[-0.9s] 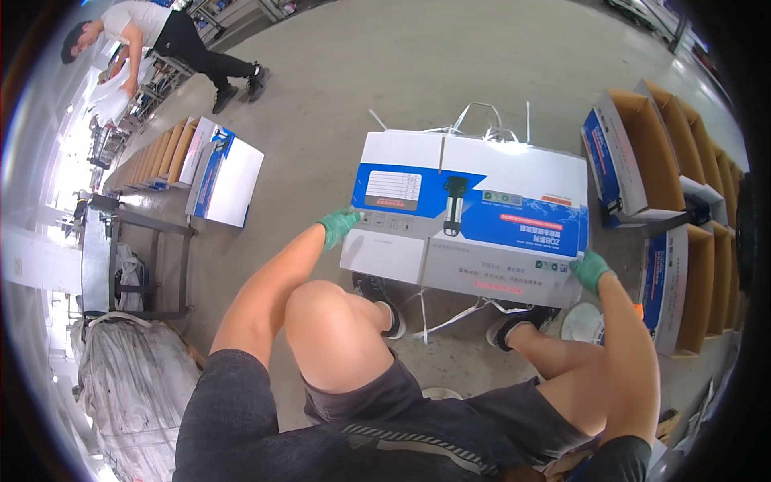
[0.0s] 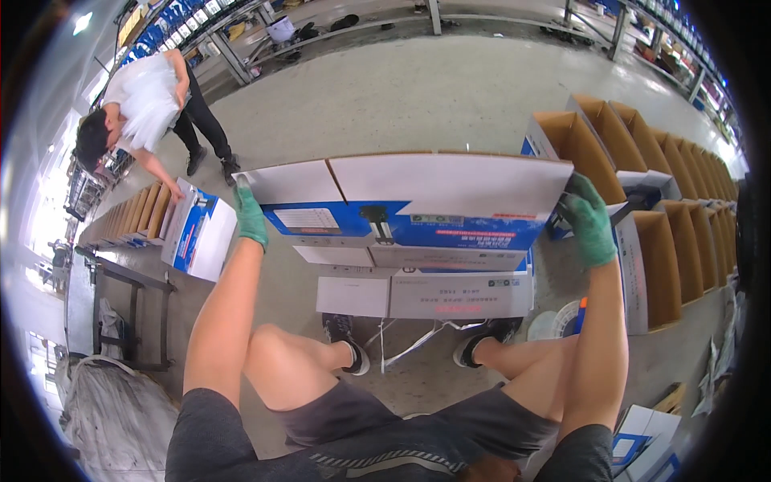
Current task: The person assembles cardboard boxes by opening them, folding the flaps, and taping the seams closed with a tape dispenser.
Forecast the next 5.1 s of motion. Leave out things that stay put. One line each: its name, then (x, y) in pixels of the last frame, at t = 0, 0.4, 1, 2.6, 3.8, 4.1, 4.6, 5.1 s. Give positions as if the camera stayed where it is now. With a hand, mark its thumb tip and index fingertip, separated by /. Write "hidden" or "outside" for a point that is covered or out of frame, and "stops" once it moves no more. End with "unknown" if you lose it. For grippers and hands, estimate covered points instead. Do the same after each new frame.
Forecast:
white and blue cardboard box: (404, 214) (380, 248) (364, 225) (390, 247) (414, 237) (423, 243) (399, 241) (375, 245)
blue and orange tape dispenser: (577, 318) (577, 318) (577, 318) (577, 318) (577, 318) (577, 318) (597, 271) (412, 214)
left hand: (241, 178)/(248, 174) (251, 186)/(244, 187) (288, 166)/(291, 151) (356, 234)/(333, 184) (348, 219)/(353, 196) (343, 219)/(349, 197) (348, 221)/(353, 197) (350, 222)/(356, 197)
right hand: (574, 197)/(563, 178) (556, 226)/(551, 221) (531, 177)/(536, 166) (515, 216)/(512, 195) (555, 212)/(548, 192) (613, 289)/(622, 271) (599, 274)/(611, 252) (442, 199)/(438, 183)

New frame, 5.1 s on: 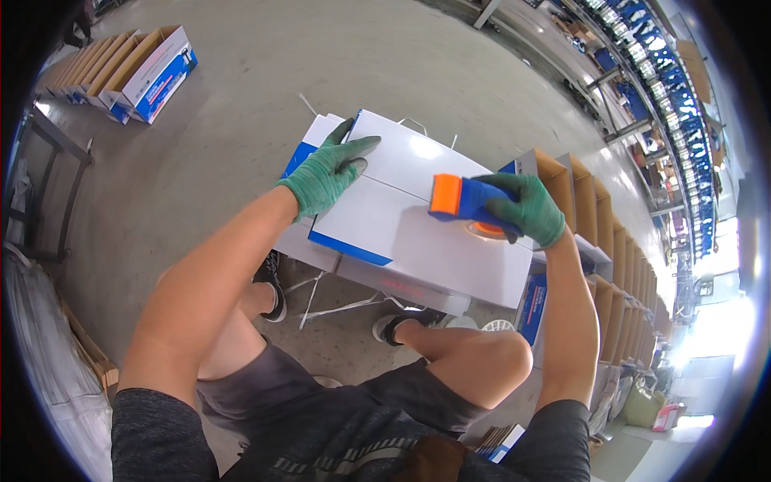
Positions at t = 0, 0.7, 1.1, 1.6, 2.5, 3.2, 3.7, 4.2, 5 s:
white and blue cardboard box: (419, 214) (388, 208) (388, 208) (388, 208) (462, 218) (485, 227) (488, 234) (475, 246) (488, 144)
blue and orange tape dispenser: (472, 202) (479, 207) (471, 203) (446, 197) (596, 269) (548, 253) (517, 340) hidden hidden
left hand: (359, 164)/(377, 140) (442, 180)/(449, 210) (420, 174)/(411, 184) (319, 164)/(318, 172) (365, 231)/(396, 179) (518, 275)/(533, 252) (523, 266)/(524, 255) (370, 168)/(394, 134) (253, 73)/(305, 108)
right hand: (487, 197)/(478, 177) (510, 217)/(491, 200) (499, 212)/(487, 199) (465, 200)/(465, 189) (593, 273)/(595, 265) (528, 266)/(534, 258) (498, 338)/(519, 333) (529, 265)/(527, 256) (514, 267)/(530, 208)

